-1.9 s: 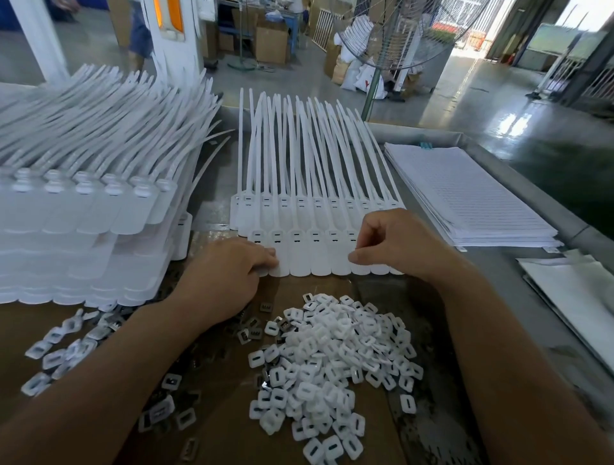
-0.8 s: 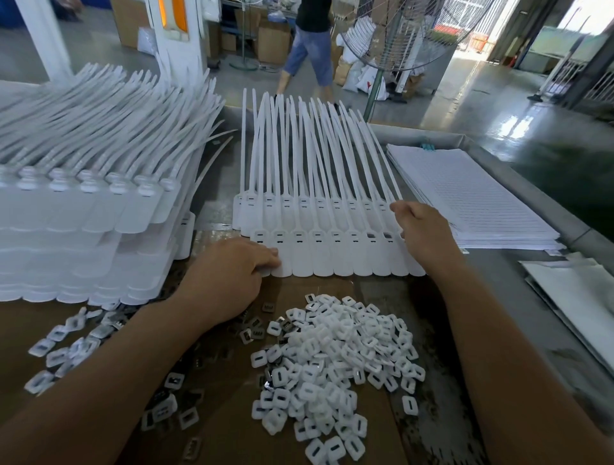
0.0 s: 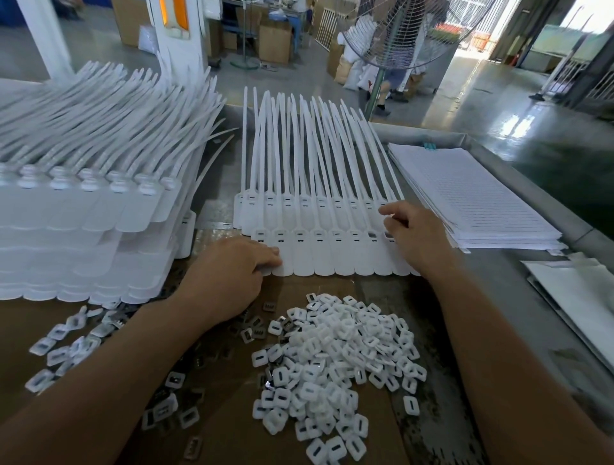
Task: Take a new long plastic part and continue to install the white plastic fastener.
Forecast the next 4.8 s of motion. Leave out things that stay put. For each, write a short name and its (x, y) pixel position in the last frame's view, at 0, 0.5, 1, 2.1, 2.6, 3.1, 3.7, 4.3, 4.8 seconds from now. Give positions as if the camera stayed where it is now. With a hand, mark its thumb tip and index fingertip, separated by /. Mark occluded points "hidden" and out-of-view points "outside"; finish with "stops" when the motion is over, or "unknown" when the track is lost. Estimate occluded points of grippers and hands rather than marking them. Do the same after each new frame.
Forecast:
small white plastic fastener: (387, 217) (371, 235) stops
small white plastic fastener: hidden hidden hidden hidden hidden (352, 303) (394, 224) (389, 236) (387, 236)
right hand: (386, 214)/(376, 209) (372, 231)/(366, 234) (366, 235)/(366, 227) (369, 229)/(365, 225) (351, 272)/(349, 263) (345, 306)/(348, 294) (396, 221)/(390, 216) (389, 234)/(386, 234) (386, 234)/(381, 230)

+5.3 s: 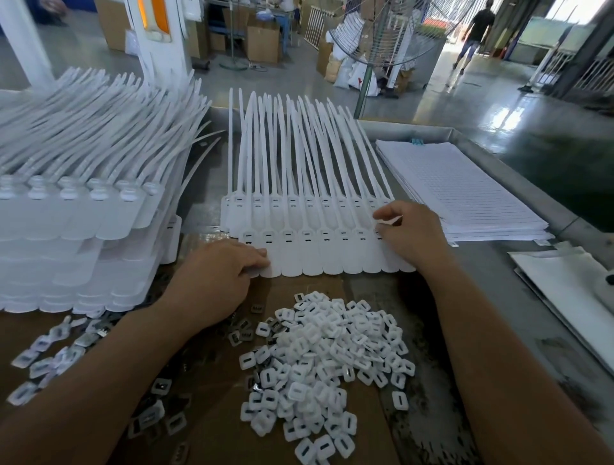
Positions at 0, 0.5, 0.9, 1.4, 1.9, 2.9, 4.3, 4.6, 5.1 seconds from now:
small white plastic fastener: hidden (315, 294) (315, 296) (337, 249) (411, 215) (393, 232) stops
small white plastic fastener: hidden hidden hidden hidden hidden hidden (343, 301) (354, 245) (410, 228)
right hand: (373, 221)/(367, 213) (314, 293)/(304, 284) (309, 302)/(307, 294) (335, 253)/(329, 247) (409, 213)/(406, 208) (389, 233)/(387, 223) (340, 306)/(339, 297) (353, 251)/(349, 242) (407, 227)/(404, 224)

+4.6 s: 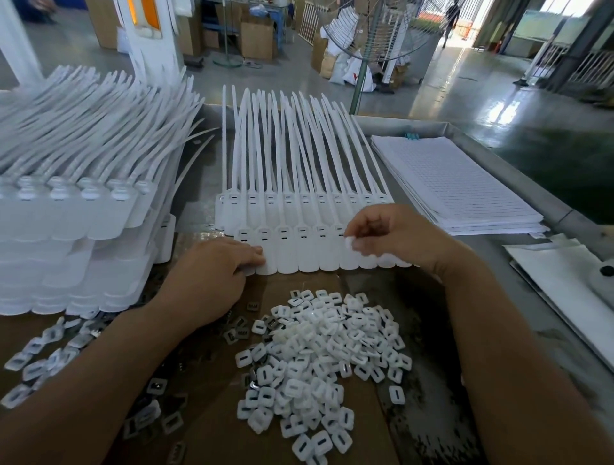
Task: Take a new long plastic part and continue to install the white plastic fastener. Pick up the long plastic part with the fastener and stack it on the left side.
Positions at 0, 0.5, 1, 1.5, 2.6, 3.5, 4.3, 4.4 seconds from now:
white plastic seal-tie strip: (312, 236) (311, 235) (312, 235) (314, 235) (313, 236) (328, 207) (314, 201) (313, 201)
small white plastic fastener: (350, 243) (406, 224) (405, 225) (408, 226) (407, 227) hidden hidden hidden
left hand: (242, 256)/(268, 243) (245, 255)/(268, 242) (246, 255)/(269, 242) (247, 255)/(271, 240) (242, 255)/(266, 239) (245, 230)/(235, 193) (243, 209)/(231, 198) (249, 220)/(248, 208)
right hand: (349, 248)/(345, 239) (404, 223)/(401, 220) (402, 227)/(399, 221) (406, 227)/(401, 226) (405, 226)/(412, 219) (419, 241)/(421, 222) (396, 219)/(399, 209) (397, 217)/(399, 208)

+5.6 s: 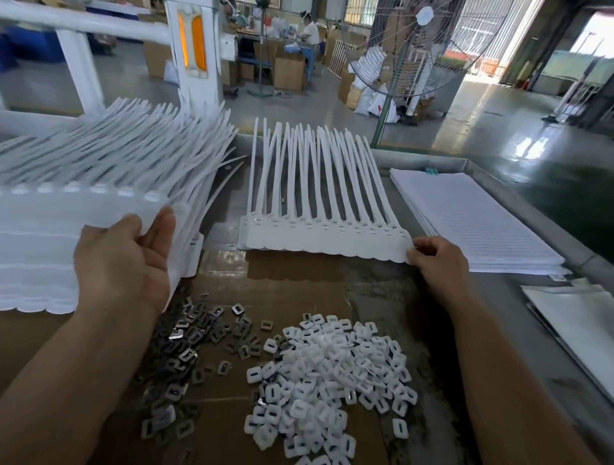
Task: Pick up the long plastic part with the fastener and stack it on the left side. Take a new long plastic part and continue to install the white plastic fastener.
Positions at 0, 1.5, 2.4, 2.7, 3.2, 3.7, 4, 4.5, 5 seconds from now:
white plastic seal-tie strip: (86, 199) (341, 262) (342, 265) (342, 265) (343, 263) (342, 255) (335, 264) stops
small metal clip: hidden hidden (265, 325) (264, 323) (302, 266) (296, 277) (293, 281) (297, 276) (254, 260)
left hand: (131, 211)/(131, 202) (262, 267)/(270, 255) (266, 275)/(274, 261) (266, 275)/(271, 269) (258, 309)/(274, 298) (253, 323)/(270, 300) (278, 296)/(301, 272) (278, 300)/(303, 282) (280, 301)/(297, 289)
right hand: (407, 248)/(410, 239) (413, 259)/(408, 249) (260, 311)/(258, 307) (259, 317)/(257, 317) (299, 270)/(293, 257) (294, 277)/(290, 265) (287, 282)/(285, 274) (297, 272)/(291, 273) (259, 251)/(252, 261)

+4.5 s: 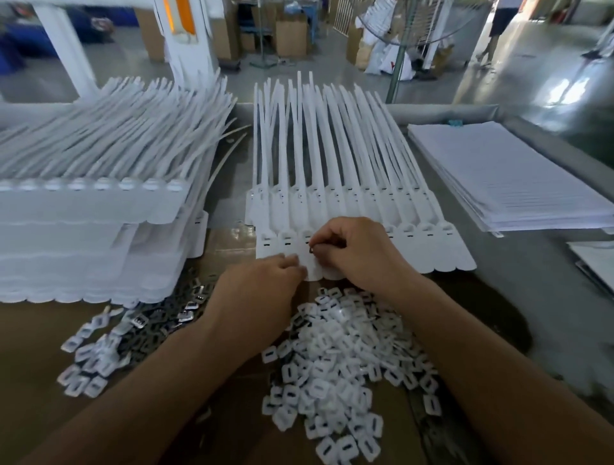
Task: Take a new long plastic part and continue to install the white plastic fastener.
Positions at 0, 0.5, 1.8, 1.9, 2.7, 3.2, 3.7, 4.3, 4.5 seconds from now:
small metal clip: (312, 248) (266, 235) stops
small metal clip: hidden hidden hidden hidden hidden hidden (319, 283) (321, 263) (321, 253)
left hand: (293, 275)/(319, 255) (295, 277)/(313, 262) (294, 280)/(312, 267) (295, 279)/(313, 266) (299, 276)/(314, 267) (285, 262)/(312, 247) (268, 259)/(297, 252) (282, 261)/(303, 258) (287, 261)/(306, 256)
right hand: (312, 244)/(306, 246) (270, 226)/(263, 237) (271, 237)/(262, 241) (280, 234)/(264, 241) (275, 236)/(264, 238) (296, 234)/(289, 234) (316, 282)/(305, 278) (311, 256)/(317, 261) (314, 250)/(318, 252)

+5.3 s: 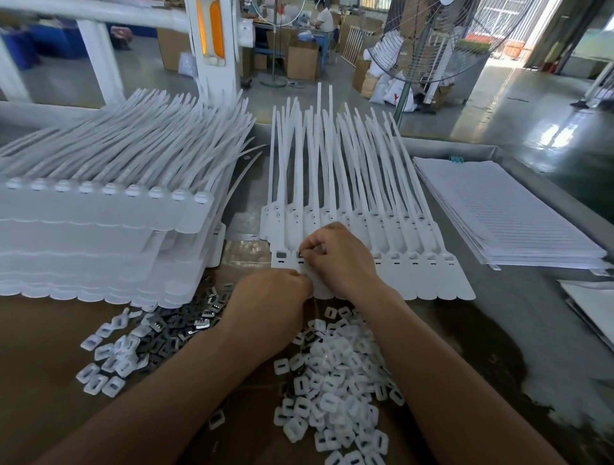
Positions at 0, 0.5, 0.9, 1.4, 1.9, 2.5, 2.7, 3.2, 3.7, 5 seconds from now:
small metal clip: hidden hidden hidden hidden hidden (311, 343) (308, 337) (304, 318) (309, 313) (326, 266)
left hand: (298, 284)/(313, 279) (302, 281)/(318, 279) (300, 282)/(317, 276) (299, 282)/(318, 278) (277, 277)/(310, 276) (277, 278)/(308, 277) (281, 278)/(310, 277) (280, 280)/(310, 280) (287, 278)/(313, 281) (296, 276)/(312, 277)
right hand: (302, 246)/(297, 252) (301, 251)/(299, 254) (313, 250)/(295, 252) (315, 261)/(298, 254) (302, 333)/(293, 319) (309, 352)/(292, 324) (302, 343)/(291, 330) (296, 323)/(288, 324) (302, 318)/(296, 312) (324, 253)/(320, 265)

